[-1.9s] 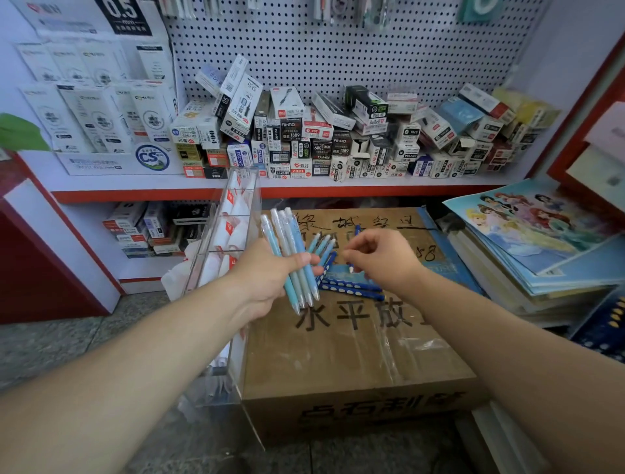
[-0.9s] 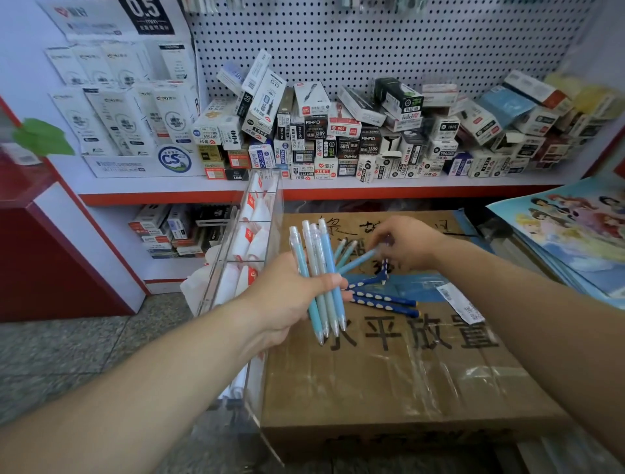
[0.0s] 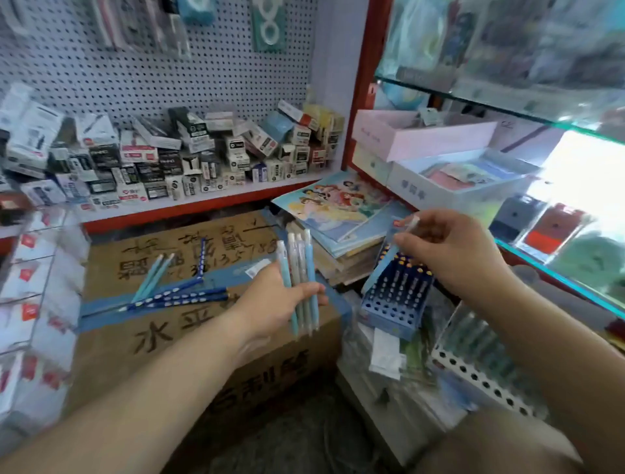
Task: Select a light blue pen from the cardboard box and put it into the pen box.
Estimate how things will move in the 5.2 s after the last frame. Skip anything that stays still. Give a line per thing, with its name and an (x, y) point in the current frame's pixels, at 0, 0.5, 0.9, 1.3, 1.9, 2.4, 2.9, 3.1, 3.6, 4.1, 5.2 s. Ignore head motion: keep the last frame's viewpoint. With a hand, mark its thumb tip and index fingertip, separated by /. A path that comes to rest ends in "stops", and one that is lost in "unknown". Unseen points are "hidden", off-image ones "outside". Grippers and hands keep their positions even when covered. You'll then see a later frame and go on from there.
light blue pen: (389, 257) (524, 316) (492, 331) (478, 336) (474, 336) (467, 340) stops
light blue pen: (311, 279) (402, 314) (420, 340) (414, 344) (416, 345) (414, 346) (428, 349) (443, 353) (490, 341) (487, 340) hidden
pale gray pen: (305, 282) (395, 314) (414, 341) (408, 344) (409, 345) (407, 347) (420, 350) (430, 353) (407, 343) (408, 345) (441, 360)
pale gray pen: (296, 281) (389, 315) (407, 339) (401, 343) (403, 343) (401, 345) (413, 349) (423, 353) (400, 344) (401, 344) (431, 359)
light teal pen: (288, 288) (379, 317) (397, 342) (391, 348) (392, 348) (391, 347) (401, 351) (409, 357) (390, 345) (391, 347) (414, 365)
left hand: (315, 284)/(315, 276) (403, 325)/(407, 317) (421, 357)/(422, 345) (419, 360)/(419, 346) (421, 357)/(419, 344) (419, 356)/(418, 343) (429, 363)/(432, 349) (435, 370)/(442, 353) (416, 356)/(417, 341) (416, 359)/(419, 341) (439, 383)/(451, 368)
right hand: (393, 236)/(401, 234) (527, 292)/(532, 292) (496, 316)/(499, 316) (482, 320)/(486, 315) (475, 319)/(487, 313) (473, 319)/(471, 314) (455, 315)/(453, 301) (449, 326)/(451, 325) (500, 323)/(500, 315) (496, 322)/(497, 314) (454, 340)/(453, 331)

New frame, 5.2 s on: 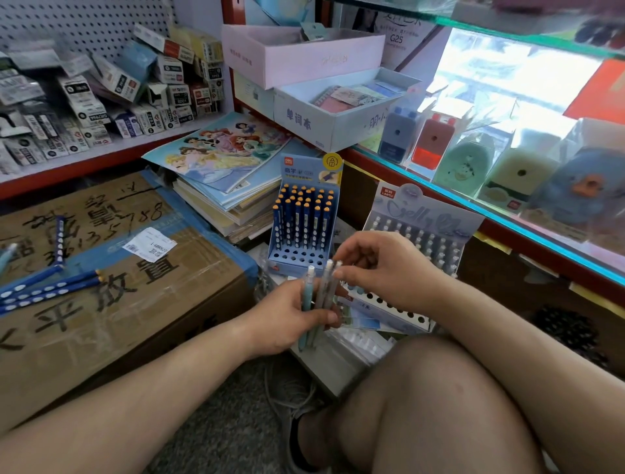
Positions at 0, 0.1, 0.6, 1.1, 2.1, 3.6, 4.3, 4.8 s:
pale gray pen: (329, 293) (331, 292) (389, 259) (384, 266) (380, 278) stops
pale gray pen: (321, 295) (322, 295) (300, 279) (315, 287) (331, 279) (396, 279) stops
light teal pen: (306, 305) (307, 305) (290, 289) (301, 299) (309, 283) (373, 211) (387, 286) (429, 279)
left hand: (331, 316)/(341, 298) (335, 313)/(340, 296) (316, 291)/(320, 258) (326, 306)/(321, 288) (335, 292)/(339, 283) (386, 212)/(385, 207) (393, 289)/(396, 282) (357, 257)/(348, 254)
right hand: (335, 272)/(334, 262) (337, 275)/(334, 265) (394, 242)/(397, 233) (389, 252)/(390, 243) (364, 244)/(365, 234) (398, 264)/(405, 246) (397, 267)/(400, 251) (441, 267)/(445, 250)

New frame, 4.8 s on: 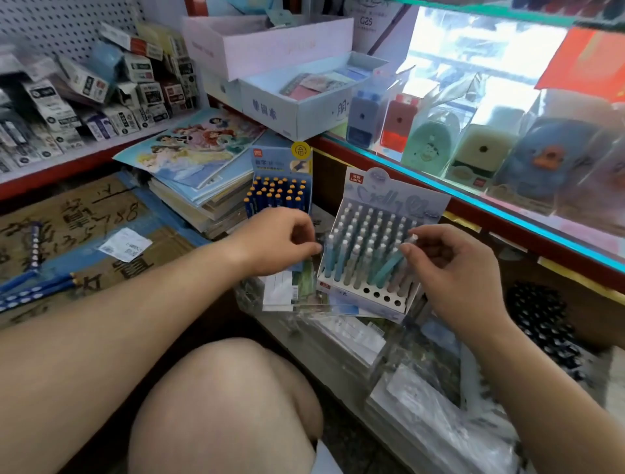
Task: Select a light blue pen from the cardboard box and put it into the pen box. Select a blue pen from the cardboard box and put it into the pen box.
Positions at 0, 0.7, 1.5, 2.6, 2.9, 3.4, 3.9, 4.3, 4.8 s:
light teal pen: (393, 261) (374, 272) (371, 270) hidden hidden hidden hidden hidden hidden
dark blue spotted pencil: (37, 295) (37, 295) (37, 295) (37, 295) (34, 297) outside outside outside outside
dark blue spotted pencil: (35, 289) (35, 289) (35, 289) (35, 289) (35, 289) (35, 289) (35, 289) (40, 292) outside
left hand: (324, 243)/(316, 241) (335, 283)/(330, 254) (307, 287)/(307, 270) outside outside outside outside outside outside
right hand: (403, 248)/(407, 230) (376, 265)/(381, 251) (361, 270)/(376, 241) outside/(7, 261) (40, 301)/(49, 287) outside (38, 281)/(42, 266) (66, 284)/(68, 280) outside

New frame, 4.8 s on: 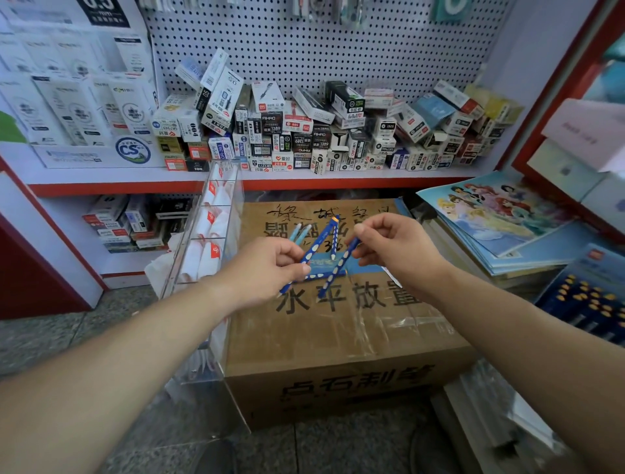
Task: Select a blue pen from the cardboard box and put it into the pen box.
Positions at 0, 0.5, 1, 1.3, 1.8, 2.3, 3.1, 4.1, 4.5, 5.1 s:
dark blue spotted pencil: (311, 254) (298, 259) (293, 262) (294, 262) (308, 266) (288, 254) (287, 248) (467, 300) (492, 318) (482, 314)
dark blue spotted pencil: (339, 267) (306, 257) (302, 257) (303, 256) (319, 262) (295, 248) (294, 241) (484, 297) (508, 316) (497, 312)
dark blue spotted pencil: (318, 276) (318, 276) (320, 274) (328, 256) (326, 262) (301, 246) (301, 238) (502, 298) (525, 318) (512, 313)
dark blue spotted pencil: (335, 241) (335, 241) (335, 241) (335, 241) (335, 241) (335, 241) (337, 231) outside (585, 316) (564, 324)
left hand: (311, 267)/(310, 267) (303, 275)/(304, 268) (297, 275)/(303, 270) (297, 273)/(305, 268) (322, 278)/(323, 268) (302, 266)/(302, 258) (302, 255)/(302, 243) (491, 324)/(494, 314) (517, 341)/(519, 327) (505, 333)/(507, 322)
right hand: (357, 227)/(358, 238) (337, 265)/(336, 254) (342, 272)/(345, 274) (356, 234)/(356, 231) (340, 222)/(340, 224) (340, 231)/(348, 230) (338, 240)/(339, 242) (620, 283)/(624, 290) (583, 306)/(592, 322) (562, 315)/(578, 336)

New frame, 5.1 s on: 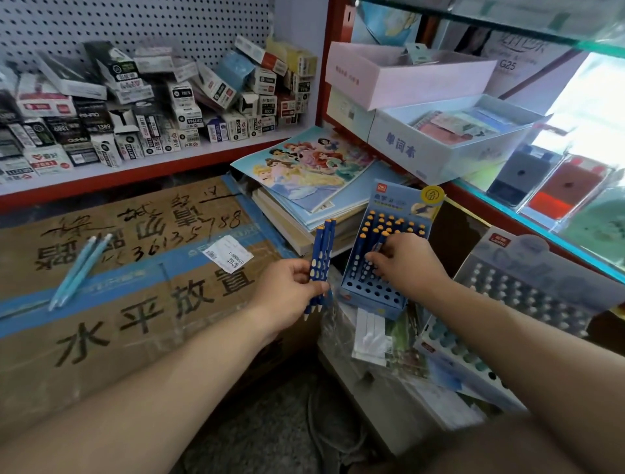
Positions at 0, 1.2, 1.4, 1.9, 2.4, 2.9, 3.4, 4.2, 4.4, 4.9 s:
dark blue spotted pencil: (313, 271) (332, 277) (337, 275) (328, 277) (328, 278) (328, 279) (334, 280) (338, 276) (335, 278) (328, 278)
dark blue spotted pencil: (320, 266) (342, 271) (349, 267) (336, 267) (336, 269) (336, 269) (343, 270) (403, 252) (397, 255) (389, 265)
dark blue spotted pencil: (327, 264) (350, 266) (366, 258) (388, 253) (382, 259) (378, 261) (377, 266) hidden hidden hidden
left hand: (326, 285)/(326, 273) (341, 297)/(345, 283) (346, 295)/(354, 280) (342, 293)/(344, 283) (342, 292)/(346, 283) (341, 292)/(344, 284) (346, 295)/(350, 285) (349, 291)/(350, 278) (347, 294)/(348, 280) (343, 290)/(343, 281)
right hand: (368, 250)/(382, 265) (351, 237)/(351, 232) (365, 237)/(364, 240) (386, 235)/(391, 241) (380, 244)/(389, 238) (378, 246)/(382, 238) (373, 240)/(382, 248) (405, 235)/(406, 234) (397, 239)/(399, 239) (390, 251)/(392, 239)

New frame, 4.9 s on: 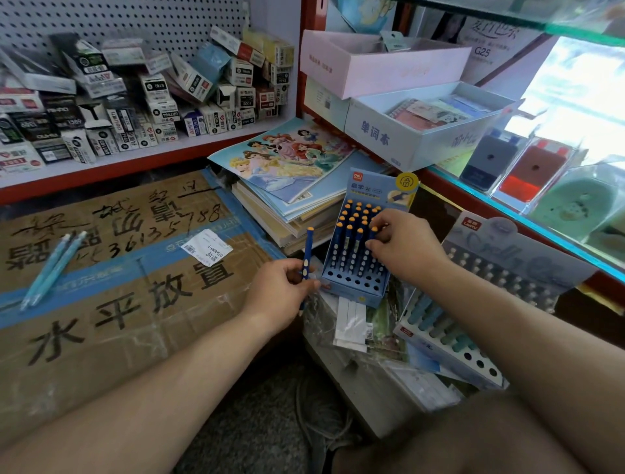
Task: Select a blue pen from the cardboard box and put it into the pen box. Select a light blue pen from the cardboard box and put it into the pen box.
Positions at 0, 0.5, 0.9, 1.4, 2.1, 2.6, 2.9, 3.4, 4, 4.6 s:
dark blue spotted pencil: (306, 267) (310, 267) (344, 252) (380, 246) (378, 258) (378, 256) hidden hidden hidden hidden
light teal pen: (59, 269) (59, 269) (59, 269) (59, 269) (59, 269) (59, 269) (59, 269) (59, 269) (59, 269) (43, 295)
left hand: (321, 279)/(320, 270) (323, 279)/(323, 272) (349, 272)/(354, 264) (343, 266)/(330, 236) (349, 281)/(334, 238) (347, 283)/(334, 243) (320, 257)/(309, 222) (56, 270)/outside outside outside
right hand: (366, 239)/(369, 226) (365, 240)/(376, 236) (345, 234)/(349, 241) (382, 229)/(387, 225) (374, 250)/(381, 241) (376, 240)/(382, 232) (316, 248)/(315, 227) (147, 276)/(150, 214) (65, 275)/(64, 240) (82, 280)/(76, 275)

